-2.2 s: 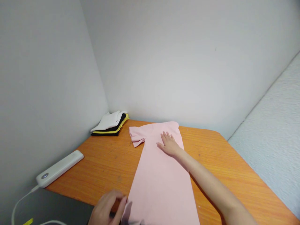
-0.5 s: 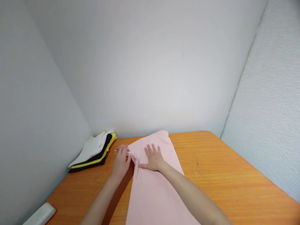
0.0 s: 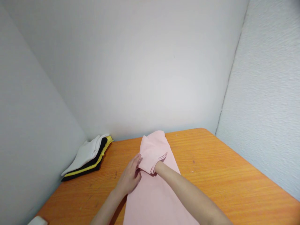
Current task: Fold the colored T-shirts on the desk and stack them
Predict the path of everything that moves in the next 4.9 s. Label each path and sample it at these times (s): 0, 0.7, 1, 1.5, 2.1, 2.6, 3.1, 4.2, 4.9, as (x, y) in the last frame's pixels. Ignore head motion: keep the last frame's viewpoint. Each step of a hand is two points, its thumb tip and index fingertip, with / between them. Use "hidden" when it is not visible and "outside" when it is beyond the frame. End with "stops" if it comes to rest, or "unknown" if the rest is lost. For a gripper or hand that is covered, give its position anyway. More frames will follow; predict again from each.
pink T-shirt: (155, 187) (158, 187) (155, 187) (155, 182) (158, 194) (158, 194) (158, 194) (160, 220) outside
left hand: (136, 173)/(141, 158) (136, 172)/(142, 164) (136, 173)/(142, 164) (134, 174)/(143, 163) (133, 174)/(142, 164) (136, 170)/(143, 162) outside outside unknown

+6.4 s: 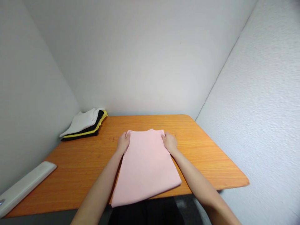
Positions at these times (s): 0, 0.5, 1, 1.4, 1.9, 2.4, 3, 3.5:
pink T-shirt: (146, 162) (150, 166) (150, 166) (152, 167) (153, 167) (149, 161) (149, 161) (156, 156)
left hand: (130, 133)/(130, 136) (146, 133)/(145, 130) (163, 140)/(164, 134) (164, 139)/(164, 134) (163, 138)/(163, 132) (147, 142)/(147, 134) (144, 138)/(141, 132) (142, 135)/(139, 137)
right hand: (163, 135)/(164, 137) (179, 149)/(175, 154) (171, 186)/(172, 171) (175, 195)/(177, 194) (179, 184)/(183, 186) (147, 173)/(153, 155) (166, 172)/(175, 165) (175, 181)/(176, 173)

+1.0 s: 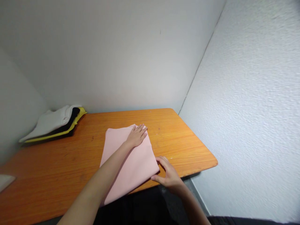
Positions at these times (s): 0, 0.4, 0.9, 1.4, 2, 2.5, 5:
pink T-shirt: (132, 162) (132, 163) (134, 163) (130, 157) (130, 157) (138, 151) (168, 124)
left hand: (146, 134)/(147, 129) (146, 134)/(147, 129) (146, 133)/(146, 126) (130, 138)/(130, 130) (126, 134)/(123, 128) (124, 132)/(120, 134) (65, 125)/(59, 122)
right hand: (150, 178)/(152, 164) (154, 186)/(156, 185) (159, 175)/(163, 176) (127, 170)/(134, 151) (148, 165)/(157, 157) (155, 172)/(157, 165) unknown

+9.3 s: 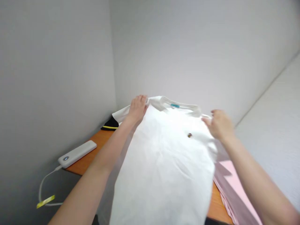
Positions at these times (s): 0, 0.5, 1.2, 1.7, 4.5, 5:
white T-shirt: (164, 166) (158, 165) (158, 165) (158, 165) (156, 172) (153, 170)
left hand: (148, 108)/(146, 102) (145, 136)/(143, 131) (149, 132)/(146, 127) (154, 135)/(154, 130) unknown

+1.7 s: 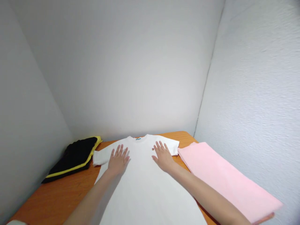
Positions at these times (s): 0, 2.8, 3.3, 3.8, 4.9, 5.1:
white T-shirt: (144, 184) (140, 206) (134, 207) (133, 201) (138, 176) (139, 178)
right hand: (153, 156)/(154, 146) (112, 143)/(114, 142) (108, 147)/(109, 146) (123, 143)/(124, 142) (136, 152)/(140, 143) (136, 152)/(141, 143)

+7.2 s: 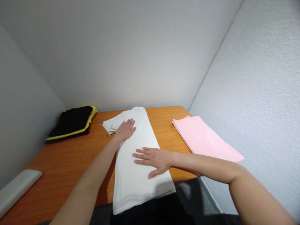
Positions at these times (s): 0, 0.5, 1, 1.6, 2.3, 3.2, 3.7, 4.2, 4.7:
white T-shirt: (138, 156) (138, 156) (138, 156) (132, 141) (133, 144) (138, 149) stops
left hand: (135, 128)/(134, 121) (135, 128)/(135, 122) (124, 124)/(126, 118) (106, 122)/(102, 123) (113, 114)/(111, 114) (132, 129)/(132, 121) (133, 127)/(131, 120) stops
right hand: (148, 180)/(134, 163) (140, 177)/(126, 153) (126, 122)/(128, 115) (122, 130)/(127, 119) (120, 133)/(126, 120) (123, 124)/(127, 123) (129, 123)/(132, 117) (130, 122)/(133, 116) (144, 183)/(136, 158)

